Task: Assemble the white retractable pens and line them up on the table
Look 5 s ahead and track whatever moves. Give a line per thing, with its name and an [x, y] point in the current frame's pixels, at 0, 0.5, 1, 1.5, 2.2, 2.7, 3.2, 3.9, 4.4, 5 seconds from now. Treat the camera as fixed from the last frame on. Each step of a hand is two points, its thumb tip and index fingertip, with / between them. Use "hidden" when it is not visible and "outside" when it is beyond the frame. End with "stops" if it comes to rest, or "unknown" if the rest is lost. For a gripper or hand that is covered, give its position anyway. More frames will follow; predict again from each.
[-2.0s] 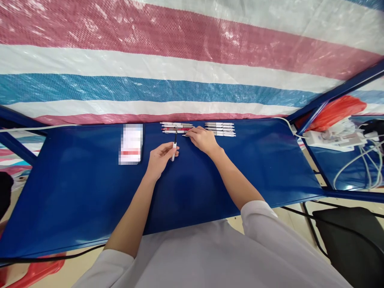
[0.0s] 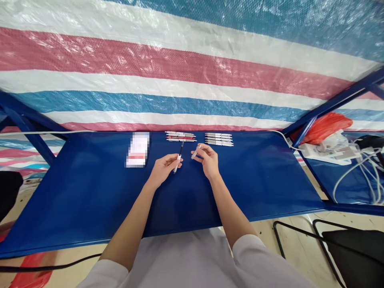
white retractable pen: [178, 161] [181, 164] [183, 164] [184, 163] [187, 161] [188, 163] stops
gray pen grip tip: [196, 152] [199, 145] [198, 148] [193, 152] stops
left hand: [181, 160]/[181, 157] [183, 166]/[184, 162] [186, 166]/[187, 163] [188, 163]/[188, 158] [189, 163]/[190, 159] [190, 165]/[191, 161] [190, 165]/[192, 162] [190, 164]/[192, 161] [191, 163]/[194, 163] [191, 165]/[193, 165]
right hand: [197, 149]/[199, 147] [204, 141]/[206, 139] [202, 144]/[204, 142] [195, 150]/[197, 149] [194, 151]/[198, 151] [198, 150]/[197, 149] [198, 149]/[198, 148] [198, 149]/[198, 147] [195, 147]/[196, 144] [193, 149]/[197, 149]

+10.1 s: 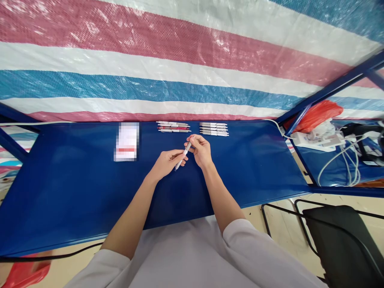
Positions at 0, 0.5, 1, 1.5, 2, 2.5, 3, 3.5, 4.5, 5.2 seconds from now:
white retractable pen: [184, 154] [182, 155] [180, 150] [171, 144] [175, 147] [192, 144] [201, 148] stops
gray pen grip tip: [188, 146] [187, 148] [184, 140] [156, 137] [158, 146] [182, 147] [191, 152] [190, 148] stops
left hand: [186, 155]/[188, 155] [184, 156]/[186, 156] [183, 152]/[183, 149] [176, 143]/[171, 144] [163, 141]/[168, 144] [180, 153]/[181, 147] [181, 155]/[180, 144] [184, 159]/[181, 144] [183, 158]/[179, 143] unknown
right hand: [191, 138]/[191, 138] [188, 141]/[189, 140] [187, 137]/[186, 133] [188, 150]/[188, 145] [188, 149]/[189, 144] [208, 137]/[204, 138] [220, 139]/[212, 144] [220, 142]/[214, 148] stops

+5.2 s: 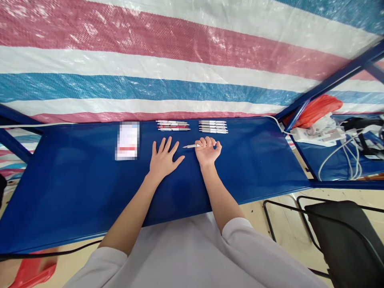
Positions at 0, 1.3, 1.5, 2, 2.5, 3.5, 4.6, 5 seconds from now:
white retractable pen: [199, 146] [199, 146] [199, 146] [199, 146] [199, 146] [192, 144] [213, 133] [213, 132]
gray pen grip tip: [188, 146] [188, 147] [189, 147] [188, 147] [187, 148] hidden [203, 134] [203, 133]
right hand: [217, 141]/[213, 147] [217, 140]/[213, 147] [217, 141]/[213, 147] [217, 140]/[213, 147] [220, 139]/[212, 147] [188, 151]/[181, 149] [211, 134]/[206, 134] [211, 133]/[205, 134]

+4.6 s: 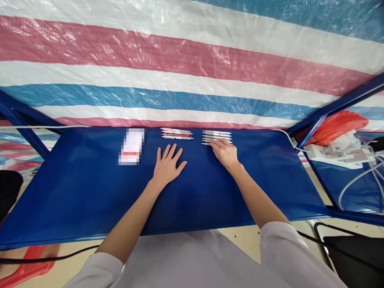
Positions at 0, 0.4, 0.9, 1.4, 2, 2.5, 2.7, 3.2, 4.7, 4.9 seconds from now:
white retractable pen: [178, 138] [178, 138] [178, 138] [178, 138] [178, 138] [178, 138] [178, 138] [180, 142] [183, 160] [182, 162]
left hand: [185, 162]/[183, 149] [186, 162]/[183, 149] [186, 162]/[184, 149] [182, 163]/[180, 152] [176, 165]/[174, 152] [177, 144]/[179, 138] [177, 141]/[180, 137] [176, 142]/[180, 142] [185, 165]/[185, 161] [183, 166]/[184, 163]
right hand: [214, 145]/[209, 145] [215, 144]/[209, 144] [214, 146]/[208, 144] [201, 151]/[198, 146] [181, 160]/[181, 150] [182, 160]/[181, 150] [182, 160]/[181, 151] [182, 159]/[181, 150] [184, 149]/[186, 148] [184, 149]/[186, 149]

